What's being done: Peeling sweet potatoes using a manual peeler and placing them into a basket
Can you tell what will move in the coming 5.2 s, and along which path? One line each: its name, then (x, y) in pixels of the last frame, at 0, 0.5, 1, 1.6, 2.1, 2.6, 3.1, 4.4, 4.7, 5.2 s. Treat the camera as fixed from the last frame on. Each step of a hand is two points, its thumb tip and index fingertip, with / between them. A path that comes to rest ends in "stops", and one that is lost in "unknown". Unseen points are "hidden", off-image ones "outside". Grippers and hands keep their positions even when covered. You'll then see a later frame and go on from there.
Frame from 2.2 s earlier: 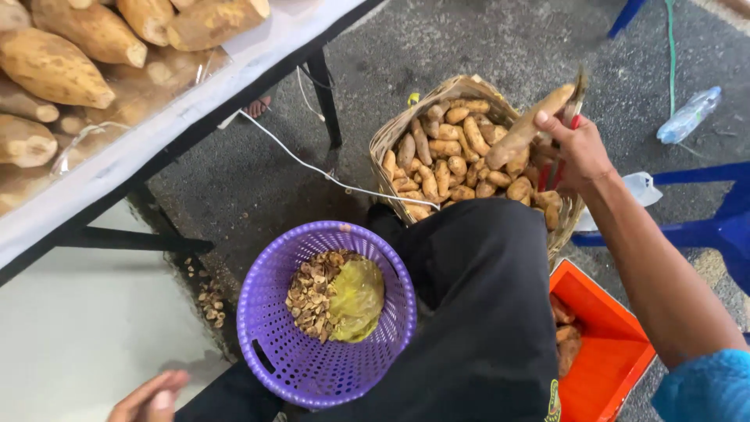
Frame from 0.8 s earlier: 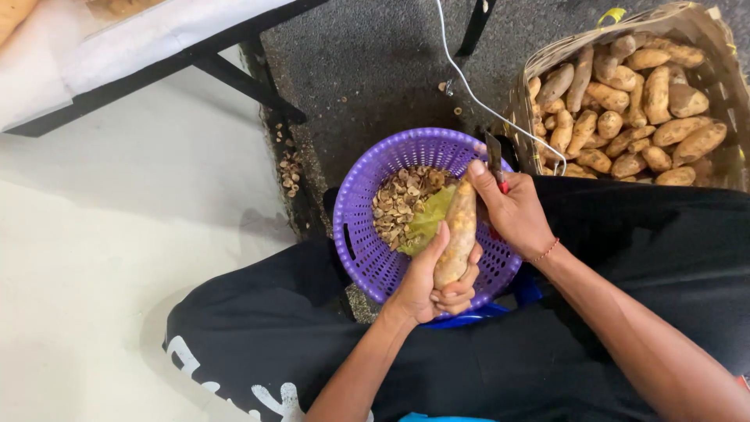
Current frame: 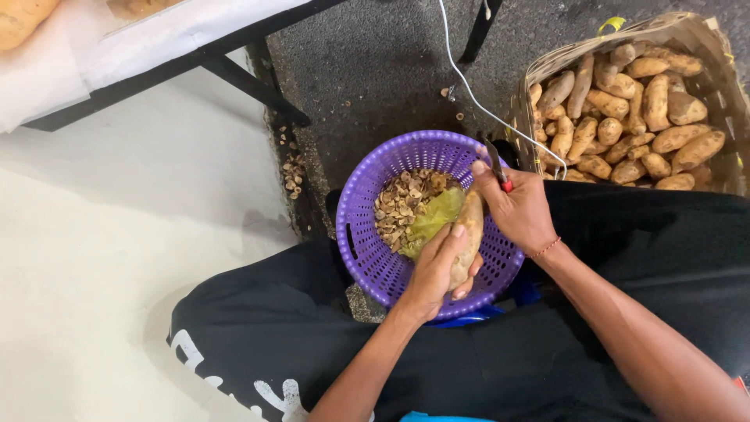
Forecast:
red-handled knife: (502, 178) (498, 187) (518, 184) (511, 181) (504, 180) (490, 198) (508, 191) (488, 223) (501, 214) (490, 228)
slender brownish sweet potato: (465, 239) (458, 241) (461, 245) (468, 248) (468, 247) (455, 261) (450, 265) (445, 254) (448, 255) (448, 247)
left hand: (462, 225)/(478, 232) (437, 221)/(469, 259) (452, 230)/(468, 278) (458, 223)/(491, 243) (467, 235)/(485, 239) (457, 225)/(471, 235) (473, 236)/(471, 244) (483, 238)/(455, 254) (482, 245)/(454, 265) (489, 251)/(454, 257)
right hand: (480, 169)/(488, 204) (458, 190)/(471, 204) (485, 168)/(469, 196) (475, 168)/(479, 194) (463, 180)/(463, 184) (453, 199)/(460, 215) (479, 177)/(489, 204) (469, 231)/(482, 232) (482, 220)/(500, 222) (456, 234)/(482, 233)

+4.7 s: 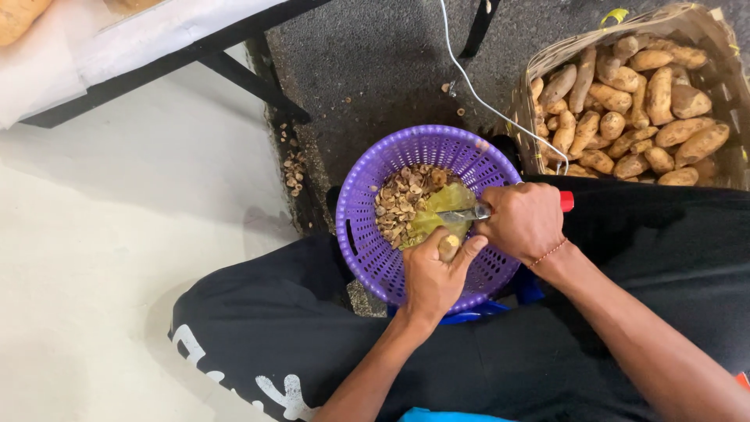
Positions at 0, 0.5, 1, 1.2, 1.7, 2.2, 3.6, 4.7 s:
red-handled knife: (502, 209) (491, 223) (490, 221) (490, 222) (495, 220) (492, 223) (491, 222) (489, 202)
slender brownish sweet potato: (448, 250) (448, 241) (445, 242) (445, 243) (446, 241) (449, 241) (444, 248) (425, 222)
left hand: (482, 239)/(455, 260) (490, 246)/(454, 251) (487, 234)/(455, 250) (488, 233)/(455, 248) (493, 245)/(455, 247) (490, 246)/(456, 247) (487, 239)/(455, 253) (414, 208)/(405, 201)
right hand: (483, 215)/(501, 216) (457, 228)/(482, 228) (463, 220)/(482, 227) (467, 223)/(484, 227) (465, 218)/(487, 226) (459, 223)/(481, 228) (469, 224)/(484, 226) (472, 205)/(475, 206)

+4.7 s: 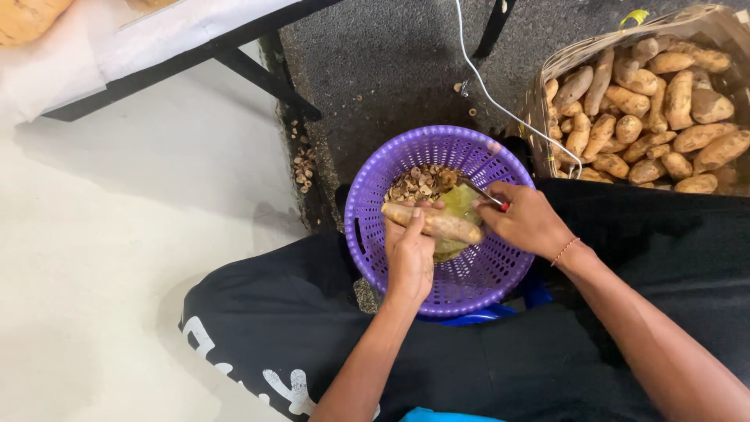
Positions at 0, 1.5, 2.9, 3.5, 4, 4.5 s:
red-handled knife: (498, 204) (498, 220) (517, 214) (503, 233) (499, 232) (512, 217)
slender brownish sweet potato: (432, 223) (450, 239) (458, 259) (455, 246) (453, 250) (454, 253)
left hand: (422, 208)/(413, 202) (498, 247)/(467, 240) (505, 256)/(466, 255) (503, 259)/(464, 248) (495, 248)/(458, 253) (500, 253)/(463, 251)
right hand: (480, 207)/(483, 208) (478, 225)/(492, 226) (500, 217)/(515, 218) (467, 249)/(495, 238) (475, 235)/(492, 236) (493, 220)/(508, 220)

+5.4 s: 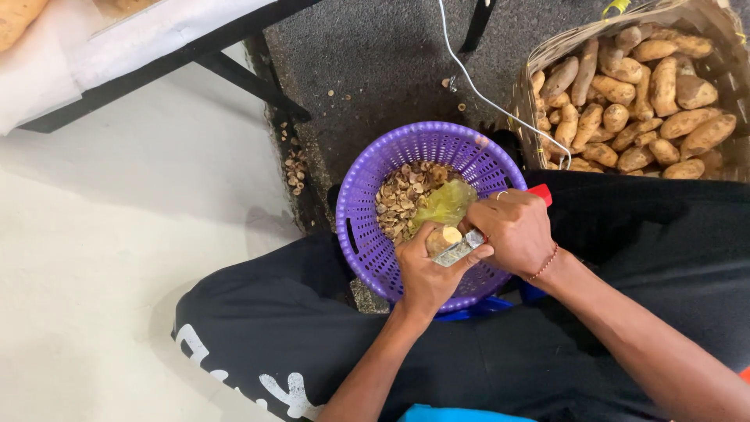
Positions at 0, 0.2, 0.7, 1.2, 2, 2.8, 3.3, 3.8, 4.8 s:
red-handled knife: (491, 227) (488, 225) (492, 228) (489, 224) (515, 204) (495, 199) (481, 207) (483, 200) (476, 184)
slender brownish sweet potato: (443, 241) (441, 245) (444, 242) (441, 242) (457, 251) (455, 236) (426, 247) (429, 228) hidden
left hand: (489, 249)/(451, 242) (486, 242)/(450, 244) (492, 253)/(451, 243) (485, 243)/(449, 245) (502, 254)/(461, 246) (466, 242)/(448, 227) (428, 220)/(433, 228) (428, 218)/(440, 213) unknown
right hand: (458, 234)/(484, 234) (463, 224)/(486, 230) (462, 233)/(487, 236) (462, 224)/(487, 231) (502, 205)/(515, 206) (468, 209)/(467, 207) (467, 218)/(466, 213) (473, 207)/(468, 199) (441, 186)/(444, 186)

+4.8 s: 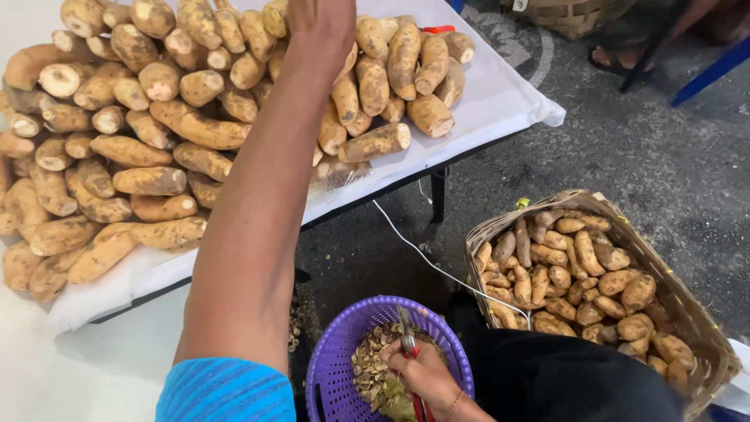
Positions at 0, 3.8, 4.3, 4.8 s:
red-handled knife: (412, 358) hidden hidden (639, 358)
right hand: (384, 360)/(386, 361) (570, 374)/(580, 359) (582, 364)/(593, 362) (601, 331)/(605, 337)

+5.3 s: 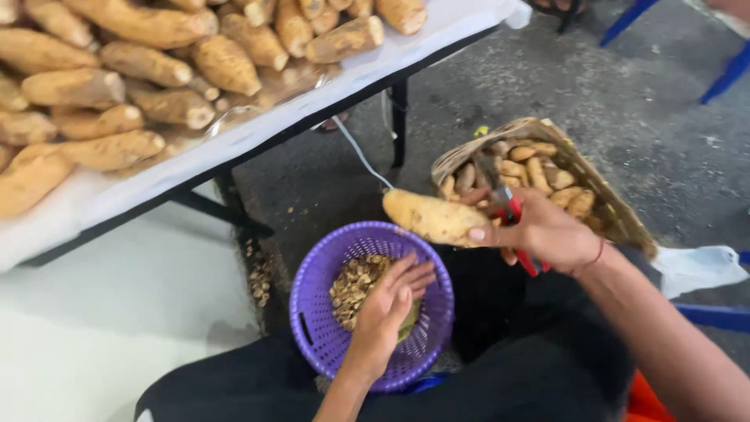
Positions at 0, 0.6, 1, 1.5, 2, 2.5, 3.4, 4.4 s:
red-handled knife: (512, 211) (429, 243) (423, 259) (422, 258) (414, 262) (421, 260) (413, 265) (404, 271)
plump pale yellow sweet potato: (437, 219) (371, 292) (391, 303) (377, 308) (378, 318) (367, 316) (394, 311) (390, 309)
left hand: (408, 290)/(417, 257) (394, 309)/(378, 284) (406, 318)/(391, 300) (390, 304)/(385, 287) (366, 290)/(386, 301) (346, 285)/(377, 298) (405, 309)/(402, 299) (407, 333)/(403, 302)
right hand: (470, 234)/(460, 208) (399, 250)/(394, 250) (392, 266)/(399, 274) (395, 258)/(403, 275) (380, 272)/(381, 266) (395, 259)/(402, 278) (399, 267)/(406, 281) (380, 289)/(385, 270)

